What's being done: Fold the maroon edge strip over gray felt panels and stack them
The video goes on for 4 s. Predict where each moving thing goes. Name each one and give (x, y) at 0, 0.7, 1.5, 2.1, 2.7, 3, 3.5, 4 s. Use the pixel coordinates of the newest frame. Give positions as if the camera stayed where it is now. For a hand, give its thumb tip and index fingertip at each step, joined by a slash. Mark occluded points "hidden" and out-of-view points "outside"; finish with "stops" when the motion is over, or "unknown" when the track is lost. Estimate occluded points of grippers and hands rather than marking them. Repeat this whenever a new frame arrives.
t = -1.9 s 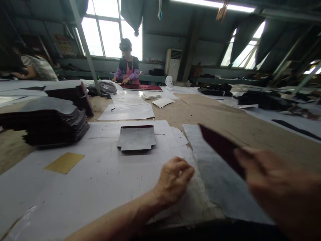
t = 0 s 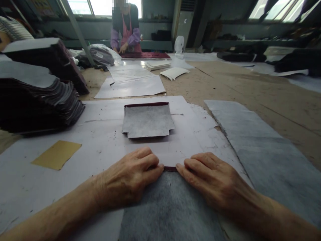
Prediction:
gray felt panel with maroon edge: (170, 209) (171, 202) (174, 196) (169, 203) (154, 211) (151, 210) (148, 204) (146, 200)
left hand: (152, 173)/(165, 174) (150, 171)/(168, 172) (150, 172)/(169, 170) (151, 172)/(166, 176) (146, 172)/(165, 169) (133, 165)/(150, 166) (139, 176)/(144, 177) (128, 186)/(139, 179)
right hand: (191, 175)/(177, 169) (199, 176)/(187, 174) (214, 180)/(203, 182) (228, 160)/(218, 169) (179, 178)/(167, 175) (177, 176)/(160, 167) (166, 170)/(154, 164) (158, 175)/(143, 169)

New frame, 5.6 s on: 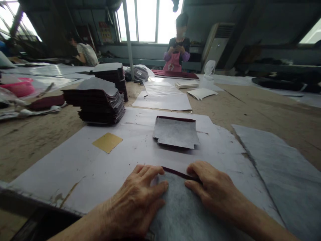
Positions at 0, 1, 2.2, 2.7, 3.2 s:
gray felt panel with maroon edge: (181, 211) (199, 183) (167, 133) (178, 132) (178, 132)
gray felt panel with maroon edge: (296, 197) (296, 197) (296, 197) (296, 197) (292, 214)
right hand: (191, 179)/(189, 176) (218, 173)/(230, 187) (182, 122)/(194, 117) outside/(320, 215) outside

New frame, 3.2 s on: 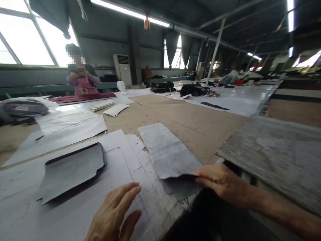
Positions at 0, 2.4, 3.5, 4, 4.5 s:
gray felt panel with maroon edge: (178, 165) (108, 240) outside outside outside
left hand: (138, 210)/(144, 188) (97, 215)/(102, 200) (100, 205)/(114, 197) (104, 205)/(119, 193) (112, 207)/(120, 194)
right hand: (197, 177)/(194, 186) outside (120, 192)/(113, 191) (132, 197)/(123, 197) (127, 195)/(118, 192)

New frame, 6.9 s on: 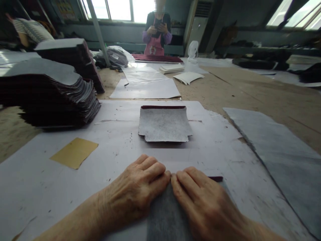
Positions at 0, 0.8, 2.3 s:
gray felt panel with maroon edge: (173, 211) (169, 210) (165, 196)
left hand: (161, 182)/(172, 181) (138, 187)/(152, 191) (151, 173)/(153, 178)
right hand: (188, 191)/(171, 186) (186, 191)/(157, 175) (184, 179)/(185, 188)

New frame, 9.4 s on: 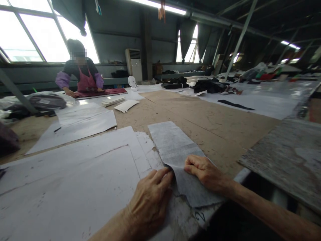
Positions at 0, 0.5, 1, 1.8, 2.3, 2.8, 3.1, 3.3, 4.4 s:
gray felt panel with maroon edge: (193, 177) hidden hidden outside outside outside outside outside (111, 240)
left hand: (167, 188)/(175, 180) (168, 180)/(171, 173) (143, 162)/(153, 167) (93, 226)/(104, 207) (91, 219)/(107, 207) (93, 221)/(109, 206) (93, 221)/(112, 203) (93, 223)/(114, 203) (92, 231)/(123, 192)

